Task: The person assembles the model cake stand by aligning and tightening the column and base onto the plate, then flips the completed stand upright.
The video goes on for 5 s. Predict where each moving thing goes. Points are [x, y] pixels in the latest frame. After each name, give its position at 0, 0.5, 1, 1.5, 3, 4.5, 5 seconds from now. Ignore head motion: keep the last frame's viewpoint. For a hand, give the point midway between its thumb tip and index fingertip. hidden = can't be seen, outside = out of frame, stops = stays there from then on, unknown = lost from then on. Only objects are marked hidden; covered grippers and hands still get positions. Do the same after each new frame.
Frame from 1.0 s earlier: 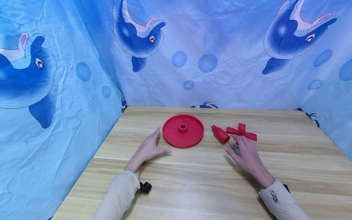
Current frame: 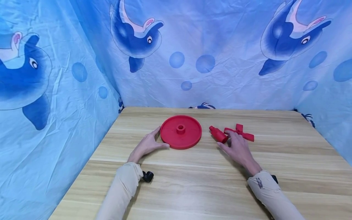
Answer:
red cylindrical column: [218, 134] [219, 135] [218, 135] [218, 133] [208, 127] [193, 123] [189, 123]
right hand: [220, 139] [221, 139] [221, 138] [222, 136] [209, 127] [192, 122] [188, 121]

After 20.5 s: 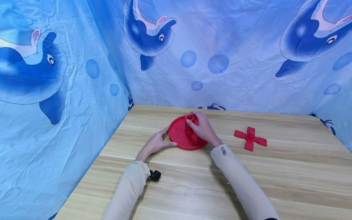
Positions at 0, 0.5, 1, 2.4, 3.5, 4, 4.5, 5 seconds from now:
right hand: [186, 117] [186, 118] [186, 118] [186, 117] [193, 120] [211, 123] [226, 125] [244, 129]

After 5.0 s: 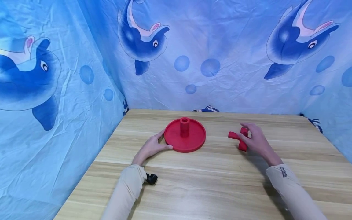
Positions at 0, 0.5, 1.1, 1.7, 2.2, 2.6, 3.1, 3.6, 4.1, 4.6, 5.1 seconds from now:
red cross-shaped base: [244, 138] [244, 138] [243, 138] [243, 138] [243, 137] [241, 137] [239, 132] [233, 129] [227, 126] [221, 124] [214, 122]
right hand: [238, 130] [249, 136] [254, 142] [255, 143] [254, 141] [253, 140] [251, 136] [245, 133] [238, 130] [232, 126] [226, 124]

